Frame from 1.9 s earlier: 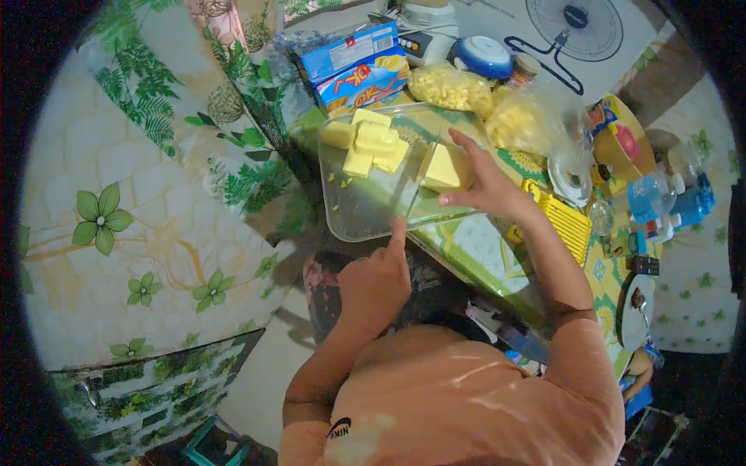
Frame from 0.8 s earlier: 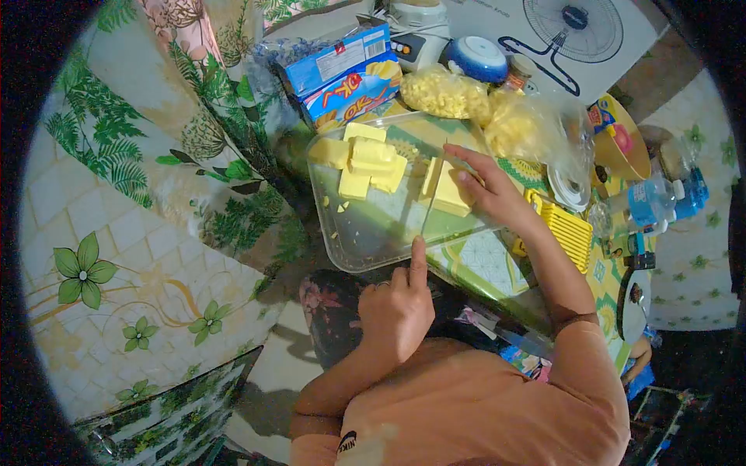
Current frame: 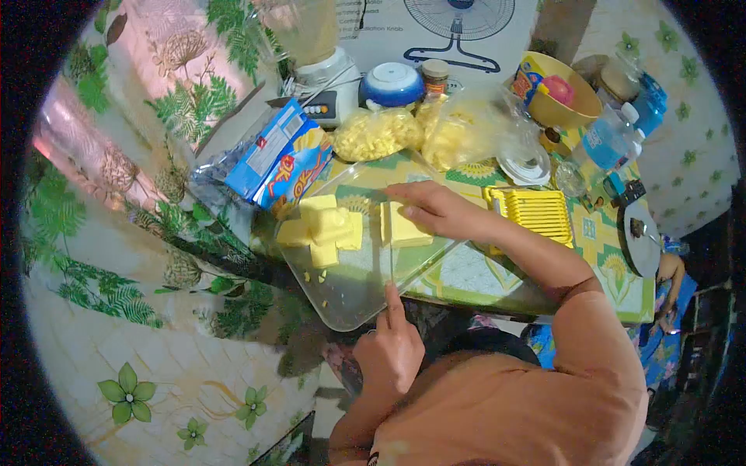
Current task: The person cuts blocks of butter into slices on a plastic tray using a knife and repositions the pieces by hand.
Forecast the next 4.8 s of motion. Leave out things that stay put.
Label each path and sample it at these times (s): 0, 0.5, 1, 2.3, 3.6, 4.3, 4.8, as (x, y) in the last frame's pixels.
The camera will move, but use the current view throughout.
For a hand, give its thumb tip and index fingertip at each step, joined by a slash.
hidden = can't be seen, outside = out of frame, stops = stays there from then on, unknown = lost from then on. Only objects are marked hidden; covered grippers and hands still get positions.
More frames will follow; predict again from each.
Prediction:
right hand: (407, 212)/(389, 194) (406, 212)/(387, 192) (407, 211)/(388, 194) (412, 206)/(390, 192) (409, 200)/(388, 199) (401, 202)/(386, 204) (393, 203)/(384, 182)

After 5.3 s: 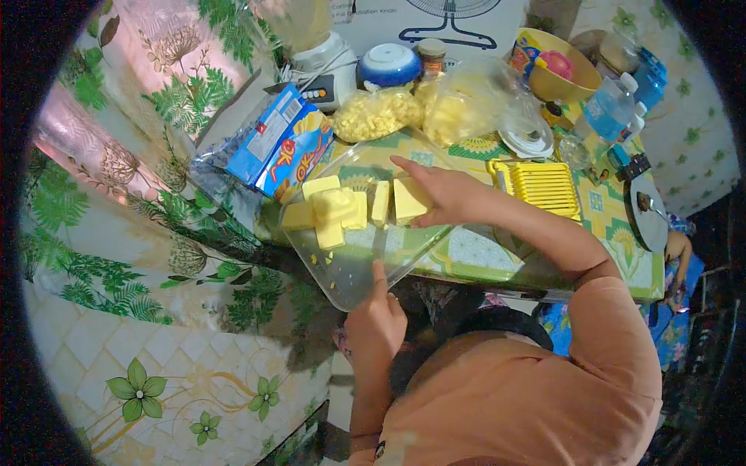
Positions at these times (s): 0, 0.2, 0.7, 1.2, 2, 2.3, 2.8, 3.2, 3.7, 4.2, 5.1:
kitchen knife: (380, 242) (374, 243) (379, 236) (349, 241) (354, 233) (393, 231) (404, 231) stops
yellow butter slice: (380, 203) (367, 202) (364, 175) (382, 175) (366, 163) (370, 167) stops
left hand: (390, 297)/(375, 264) (385, 296)/(371, 262) (384, 302)/(369, 256) (379, 299)/(353, 256) (382, 288)/(354, 254) (404, 289)/(387, 253) (413, 289)/(400, 249) stops
right hand: (418, 226)/(396, 156) (420, 227)/(402, 155) (388, 158)/(375, 147) (382, 159)/(359, 149) (362, 179)/(359, 135) (410, 179)/(399, 152) (422, 181)/(406, 161) (423, 180)/(405, 163) (422, 181)/(406, 163) (425, 179)/(406, 165) (426, 182)/(402, 173)

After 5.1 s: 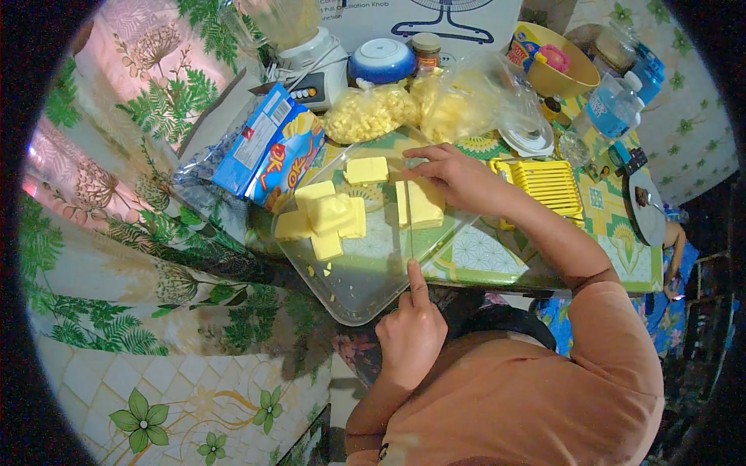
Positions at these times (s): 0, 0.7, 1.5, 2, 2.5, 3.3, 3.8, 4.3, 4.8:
kitchen knife: (411, 242) (410, 243) (408, 244) (406, 246) (404, 247) (391, 249) (390, 269) (342, 276) (403, 264)
yellow butter slice: hidden hidden hidden hidden hidden (378, 207) (389, 186) (371, 173) (367, 192)
left hand: (425, 306)/(406, 263) (423, 303)/(407, 261) (419, 302)/(404, 262) (417, 305)/(402, 266) (415, 303)/(398, 265) (402, 303)/(384, 269) (399, 330)/(383, 280) (375, 307)/(334, 285) (412, 318)/(395, 286)
right hand: (428, 186)/(403, 177) (427, 182)/(402, 179) (428, 178)/(403, 180) (423, 180)/(408, 184) (418, 239)/(406, 170) (422, 241)/(411, 175) (399, 177)/(355, 156) (363, 202)/(357, 145) (416, 162)/(400, 141)

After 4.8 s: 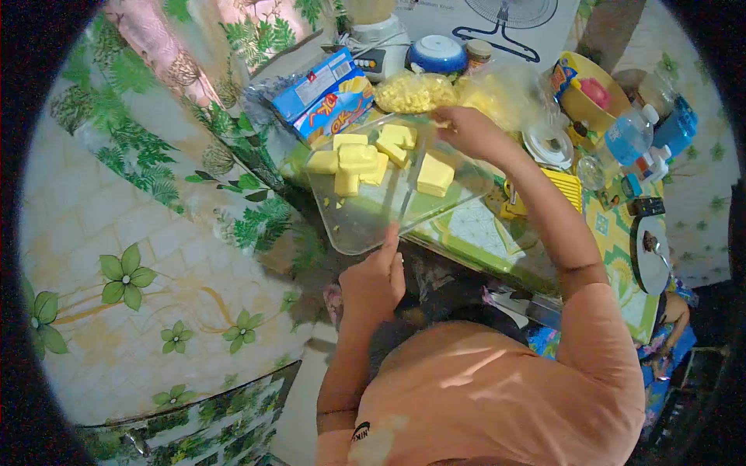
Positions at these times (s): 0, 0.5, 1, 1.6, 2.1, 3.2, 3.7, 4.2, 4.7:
left hand: (396, 258)/(390, 222) (404, 255)/(405, 221) stops
right hand: (438, 134)/(431, 115) (448, 152)/(437, 137) (444, 152)/(435, 138) (446, 151)/(435, 136) (451, 151)/(437, 135) (451, 153)/(438, 138) (448, 155)/(438, 141) (456, 157)/(437, 144) (456, 159)/(433, 146)

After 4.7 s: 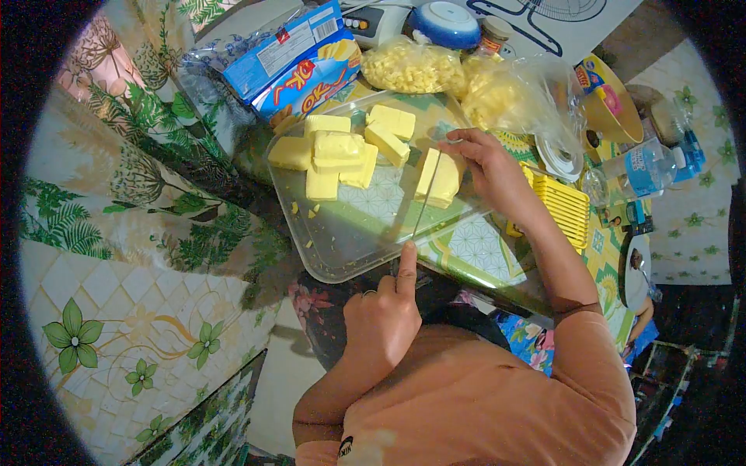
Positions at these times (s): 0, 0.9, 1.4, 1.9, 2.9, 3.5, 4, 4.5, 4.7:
kitchen knife: (416, 225) (414, 225) (412, 227) (419, 212) (429, 211) (414, 219) (364, 208) (370, 217) (374, 222)
large yellow butter block: (438, 178) (438, 178) (438, 178) (444, 136) (464, 156) (464, 163) (459, 188) (469, 211) (469, 211)
yellow butter slice: hidden hidden hidden hidden hidden (414, 150) (367, 121) (409, 111) (410, 113)
left hand: (399, 296)/(405, 242) (396, 292)/(403, 242) (396, 294)/(402, 244) (408, 282)/(407, 236) (416, 273)/(416, 232) (412, 271)/(398, 231) (368, 252)/(355, 207) (356, 285)/(357, 220) (373, 281)/(357, 222)
right hand: (467, 164)/(441, 145) (466, 159)/(443, 149) (462, 164)/(446, 157) (495, 118)/(442, 121) (463, 149)/(449, 152) (451, 155)/(444, 157) (438, 179)/(457, 116) (425, 105)/(386, 73) (417, 108)/(385, 78)

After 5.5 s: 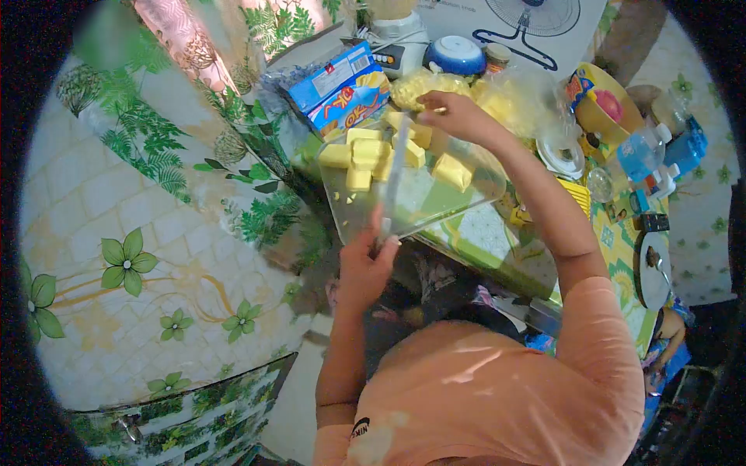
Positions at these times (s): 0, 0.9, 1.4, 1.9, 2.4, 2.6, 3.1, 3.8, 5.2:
kitchen knife: (389, 203) (411, 200) (418, 200) (442, 202) stops
left hand: (392, 236)/(379, 203) (410, 244)/(403, 211) (416, 245)/(410, 211) (432, 254)/(432, 215) (434, 264)/(435, 215) (432, 264)/(435, 217) (432, 258)/(435, 218) (430, 263)/(436, 217) (426, 265)/(434, 217)
right hand: (420, 120)/(421, 102) (447, 159)/(453, 149) (468, 185)/(464, 146) (456, 193)/(468, 157) stops

